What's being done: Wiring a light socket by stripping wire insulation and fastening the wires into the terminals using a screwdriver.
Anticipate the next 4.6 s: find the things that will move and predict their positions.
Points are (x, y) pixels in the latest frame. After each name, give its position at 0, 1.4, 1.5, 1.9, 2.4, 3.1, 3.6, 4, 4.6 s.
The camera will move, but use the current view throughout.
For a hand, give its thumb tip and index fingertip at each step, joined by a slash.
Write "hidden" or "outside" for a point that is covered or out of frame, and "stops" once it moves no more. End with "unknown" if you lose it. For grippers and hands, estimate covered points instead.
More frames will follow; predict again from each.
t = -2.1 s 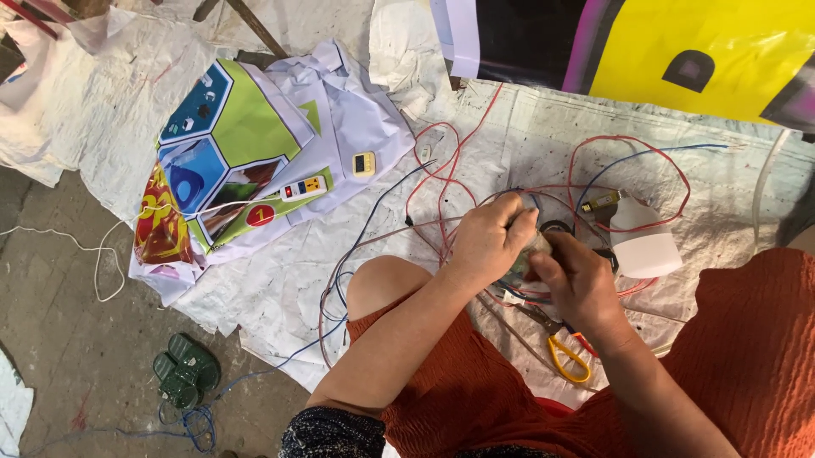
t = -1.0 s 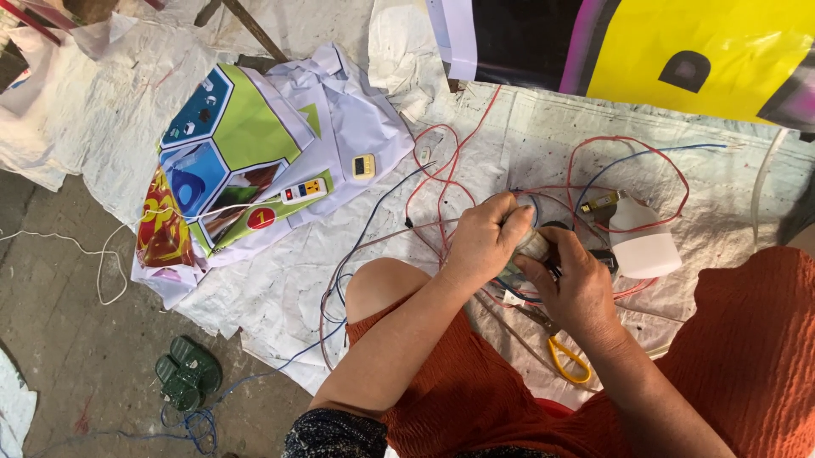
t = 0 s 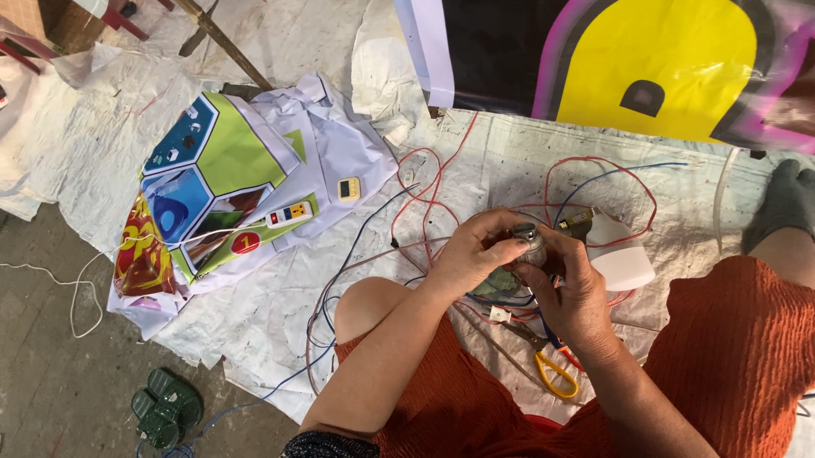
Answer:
white light socket with metal end: (528, 246) (515, 254) (512, 254) (515, 259) (518, 263) (518, 264) (515, 253) (546, 247) (564, 242)
left hand: (523, 245)/(528, 226) (516, 232)/(505, 241) (514, 228)/(505, 242) (511, 225)/(505, 248) (513, 230)/(510, 254) (513, 226)/(508, 253) (523, 236)/(506, 228) outside/(617, 424) (553, 267)/(540, 183)
right hand: (519, 267)/(541, 228) (502, 268)/(527, 241) (501, 271)/(523, 248) (506, 272)/(520, 268) (519, 274)/(512, 293) (504, 278)/(522, 262) (506, 273)/(522, 257) (533, 271)/(554, 221) (543, 258)/(575, 216)

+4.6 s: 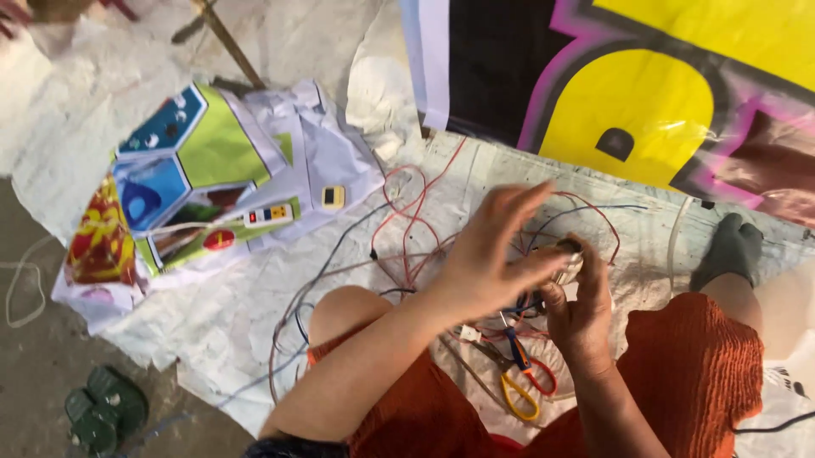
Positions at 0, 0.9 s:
white light socket with metal end: (567, 262) (547, 283)
left hand: (576, 280)/(565, 204) (552, 303)/(549, 278)
right hand: (546, 276)/(578, 239) (570, 299)/(535, 250)

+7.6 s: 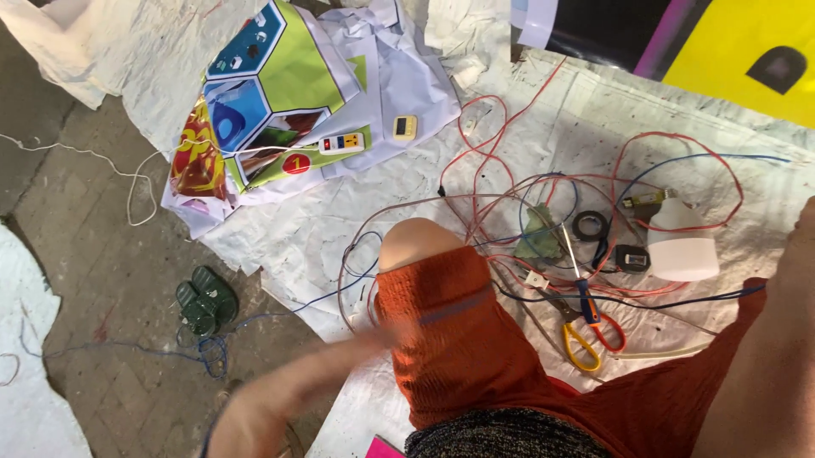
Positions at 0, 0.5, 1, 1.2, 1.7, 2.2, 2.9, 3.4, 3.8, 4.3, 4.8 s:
white light socket with metal end: hidden hidden (688, 206) (675, 205) (648, 204) (601, 218) (602, 231) stops
dark blue twin-core cable: (439, 313) (341, 270) (285, 200) (357, 199) (462, 234) (516, 256) (540, 264) (543, 265) (544, 262) (552, 261) (562, 261)
left hand: (338, 367)/(394, 336) (325, 310)/(318, 235) (250, 160)/(266, 167) (331, 140)/(346, 150) (545, 150)/(588, 182) (614, 201)/(613, 198) (616, 207)/(611, 220) (616, 202)/(614, 219) (607, 208)/(611, 211) (607, 223)/(612, 207) (607, 240)/(622, 212)

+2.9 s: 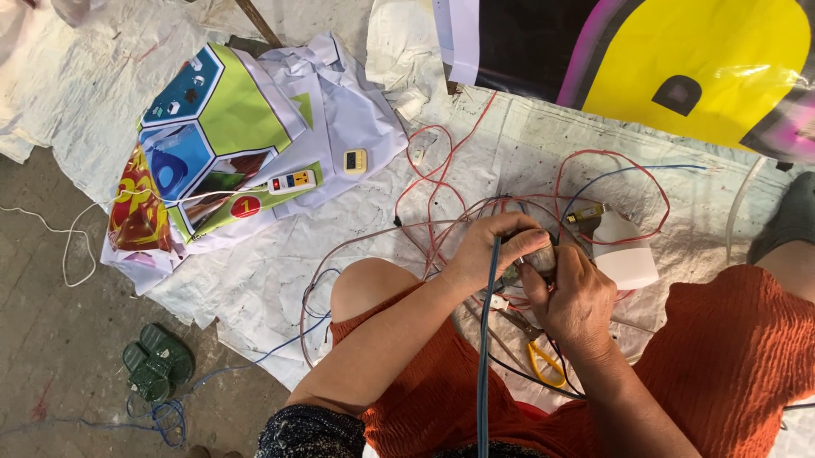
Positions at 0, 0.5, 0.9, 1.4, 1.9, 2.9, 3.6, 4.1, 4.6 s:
white light socket with metal end: (539, 254) (541, 255) (541, 252) (541, 252) (540, 251) (543, 254) (538, 233) (512, 230) (327, 200)
dark blue twin-core cable: (489, 290) (492, 291) (493, 288) (500, 286) (508, 285) (507, 288) (499, 282) (500, 285) (430, 219)
left hand: (545, 233)/(544, 244) (545, 229)/(546, 243) (540, 234)/(544, 235) (541, 247)/(544, 233) (542, 263)/(551, 237) (543, 268)/(553, 238) (538, 252)/(543, 218) (514, 252)/(514, 217) (344, 216)/(333, 196)
right hand: (520, 264)/(551, 266) (528, 268)/(547, 272) (552, 260)/(533, 291) (526, 273)/(552, 242) (527, 277)/(554, 246) (538, 276)/(548, 250) (554, 253)/(550, 228) (480, 352)/(475, 338) (544, 243)/(525, 252)

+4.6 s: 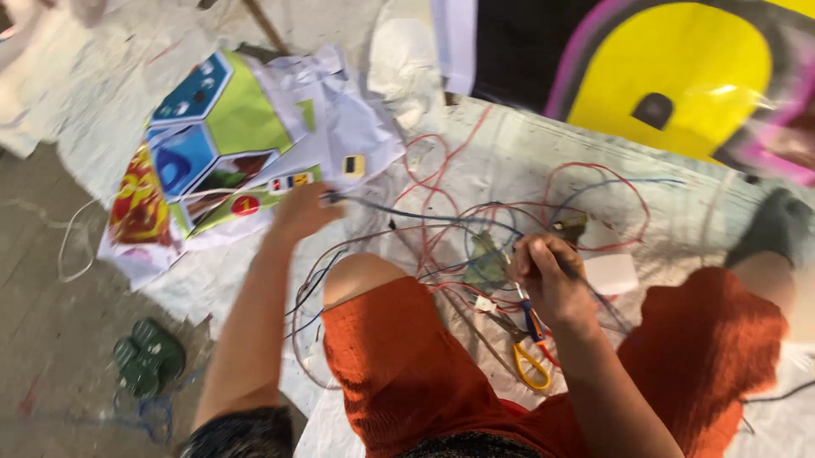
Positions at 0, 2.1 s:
white light socket with metal end: (326, 198) outside
dark blue twin-core cable: (427, 216) (344, 215)
left hand: (342, 215)/(332, 195) (25, 204)/(20, 213)
right hand: (537, 239)/(519, 248) (683, 246)/(680, 240)

